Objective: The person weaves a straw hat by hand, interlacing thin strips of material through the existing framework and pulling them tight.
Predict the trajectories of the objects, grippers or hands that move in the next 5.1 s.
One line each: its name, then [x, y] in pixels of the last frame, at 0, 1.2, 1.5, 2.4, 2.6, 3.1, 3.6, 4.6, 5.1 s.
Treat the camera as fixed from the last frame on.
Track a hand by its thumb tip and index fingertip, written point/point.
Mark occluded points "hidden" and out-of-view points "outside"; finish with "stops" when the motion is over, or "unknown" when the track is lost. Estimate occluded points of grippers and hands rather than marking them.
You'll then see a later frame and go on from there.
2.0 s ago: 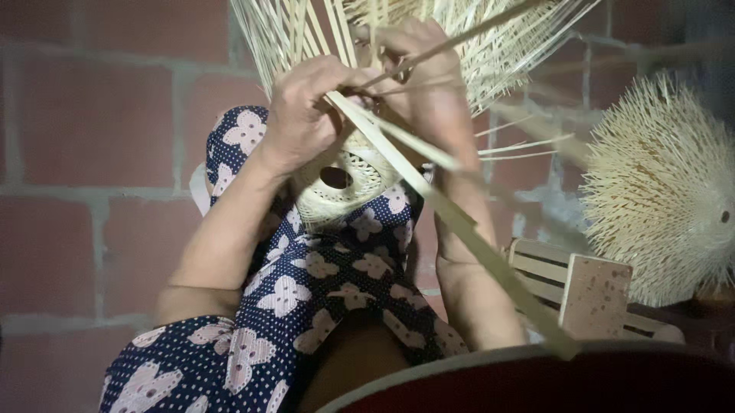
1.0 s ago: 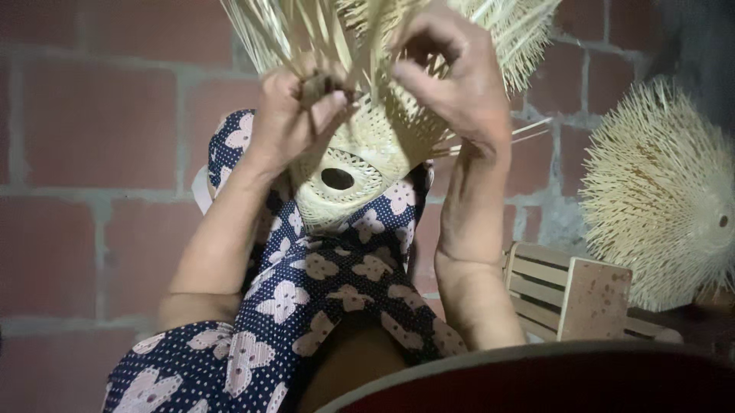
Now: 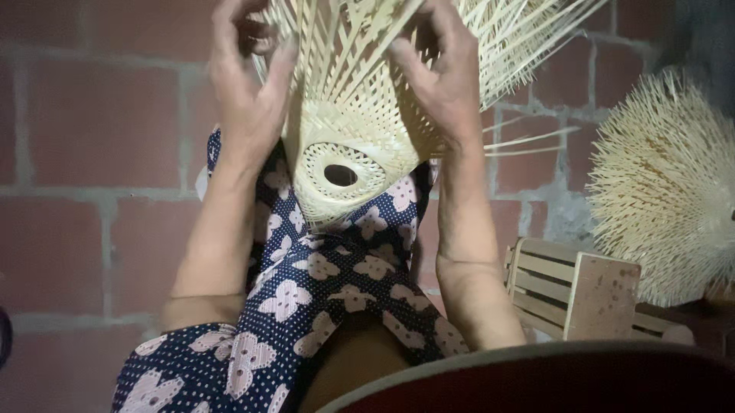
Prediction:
partly woven straw hat with loose strips: [358, 94] [385, 104] [388, 106] [389, 107] [389, 109] [389, 111] [392, 111] [389, 114] [386, 108]
left hand: [302, 60]/[289, 29] [405, 118]/[399, 81] [416, 111]/[414, 93] [399, 103]/[398, 99] [394, 115]/[395, 109] [402, 109]/[405, 105] [399, 90]/[396, 73] [397, 99]/[391, 94] [385, 85]/[366, 54]
right hand: [389, 40]/[399, 18] [435, 81]/[438, 74] [451, 83]/[459, 54] [453, 80]/[459, 64] [430, 67]/[437, 71] [391, 90]/[406, 58] [443, 107]/[439, 97] [440, 106]/[440, 99] [430, 50]/[441, 34]

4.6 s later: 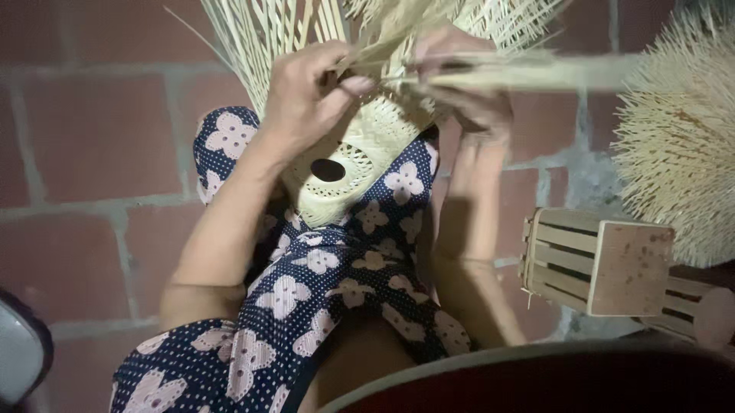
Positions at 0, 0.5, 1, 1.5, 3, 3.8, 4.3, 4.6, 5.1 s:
partly woven straw hat with loose strips: [365, 96] [362, 90] [358, 92] [362, 95] [354, 90] [353, 85] [349, 88] [351, 88] [354, 82]
left hand: [373, 78]/[366, 73] [356, 65]/[329, 34] [351, 73]/[322, 33] [359, 96]/[354, 84] [347, 61]/[339, 56] [324, 77]/[320, 70] [344, 89]/[343, 83] [336, 61]/[333, 38] [343, 68]/[334, 51]
right hand: [419, 81]/[419, 73] [404, 18]/outside [404, 14]/[416, 17] [368, 52]/[372, 29] [411, 65]/[397, 58] [365, 33]/[374, 21] [325, 50]/[344, 22] [428, 75]/[397, 65] [388, 9]/outside

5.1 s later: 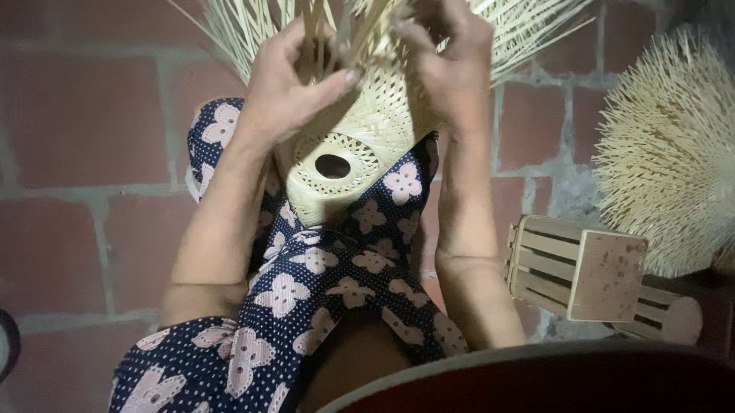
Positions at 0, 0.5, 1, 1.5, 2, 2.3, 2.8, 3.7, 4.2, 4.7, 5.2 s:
partly woven straw hat with loose strips: [367, 89] [351, 88] [355, 87] [358, 91] [359, 91] [364, 86] [359, 89] [355, 90] [349, 90] stops
left hand: [358, 75]/[351, 58] [318, 50]/[292, 23] [345, 82]/[322, 35] [363, 87]/[351, 66] [363, 60]/[347, 45] [350, 74]/[339, 56] [336, 81]/[332, 75] [337, 88]/[328, 80] [335, 85]/[334, 75] [341, 68]/[329, 62] [334, 90]/[329, 79]
right hand: [408, 23]/[409, 9] [403, 28]/[396, 20] [391, 11]/[401, 5] [409, 66]/[398, 39] [417, 90]/[414, 79] [399, 18]/outside [340, 57]/[354, 48] [361, 7]/outside [318, 49]/[325, 25] [369, 67]/[371, 58] [355, 7]/outside

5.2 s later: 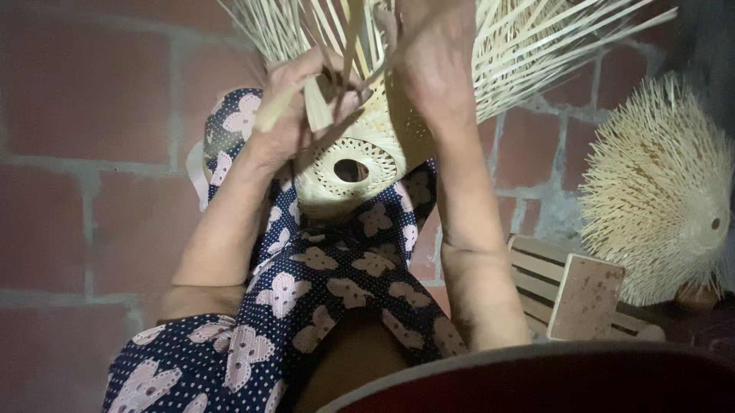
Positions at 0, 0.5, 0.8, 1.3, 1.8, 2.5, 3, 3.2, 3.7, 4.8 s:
partly woven straw hat with loose strips: [374, 94] [371, 90] [375, 96] [379, 96] [392, 96] [400, 129] [406, 109] [408, 103] [404, 106] [408, 113]
left hand: [360, 97]/[355, 86] [359, 84]/[354, 75] [358, 79]/[358, 78] [363, 79]/[353, 69] [307, 61]/[304, 60] [368, 107]/[359, 109] [399, 107]/[389, 96] [402, 100]/[391, 82] [383, 87]/[382, 59] [413, 112]/[413, 108]
right hand: [387, 20]/[404, 10] [386, 22]/[402, 12] [344, 46]/[349, 20] [391, 28]/[399, 12] [407, 32]/[406, 34] [422, 93]/[420, 96] [431, 68]/[434, 58] [448, 63]/[448, 55] [445, 57]/[438, 46] [430, 97]/[431, 86]

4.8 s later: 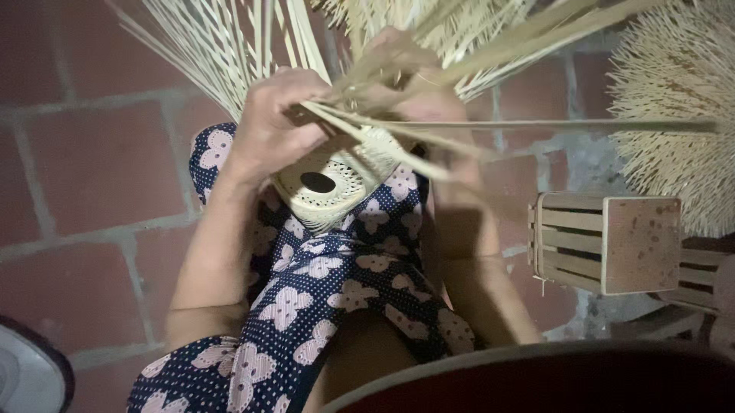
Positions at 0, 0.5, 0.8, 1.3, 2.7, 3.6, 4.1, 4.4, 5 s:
left hand: [346, 107]/[345, 102] [341, 116]/[349, 93] [332, 108]/[334, 100] [333, 107]/[333, 109] [341, 112]/[338, 110] [340, 95]/[328, 83] [336, 113]/[330, 105] [350, 101]/[341, 94] [333, 95]/[313, 92]
right hand: [365, 85]/[363, 74] [383, 51]/[405, 6] [372, 64]/[374, 49] [385, 75]/[390, 48] [366, 48]/[371, 25] [392, 102]/[384, 89] [346, 44]/[361, 22] [326, 72]/[336, 51] [367, 42]/[360, 9]

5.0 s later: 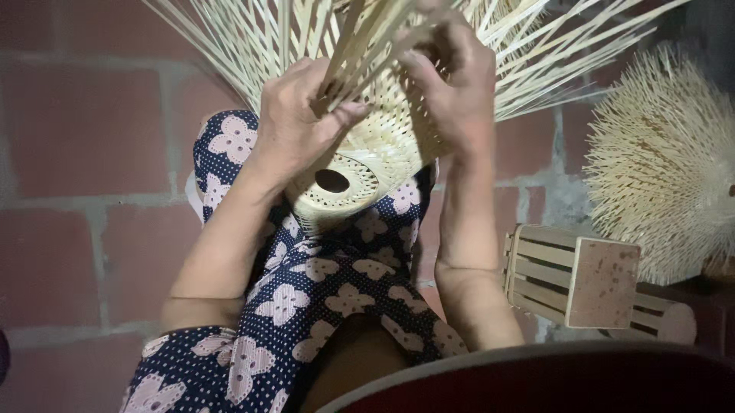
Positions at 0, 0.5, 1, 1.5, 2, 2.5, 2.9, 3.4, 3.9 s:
partly woven straw hat with loose strips: [367, 106] [369, 110] [395, 106] [386, 105] [352, 101] [372, 103] [370, 108] [359, 113] [359, 118]
left hand: [365, 100]/[345, 93] [364, 103]/[361, 93] [369, 92]/[365, 74] [346, 96]/[342, 80] [246, 81]/[237, 64] [329, 105]/[317, 69] [345, 99]/[342, 70] [378, 117]/[366, 75] [367, 124]/[360, 115]
right hand: [409, 55]/[409, 23] [385, 77]/[392, 72] [395, 73]/[392, 54] [382, 67]/[386, 57] [357, 40]/[361, 17] [412, 71]/[428, 44] [419, 71]/[417, 57] [405, 71]/[397, 61] [377, 82]/[378, 64]

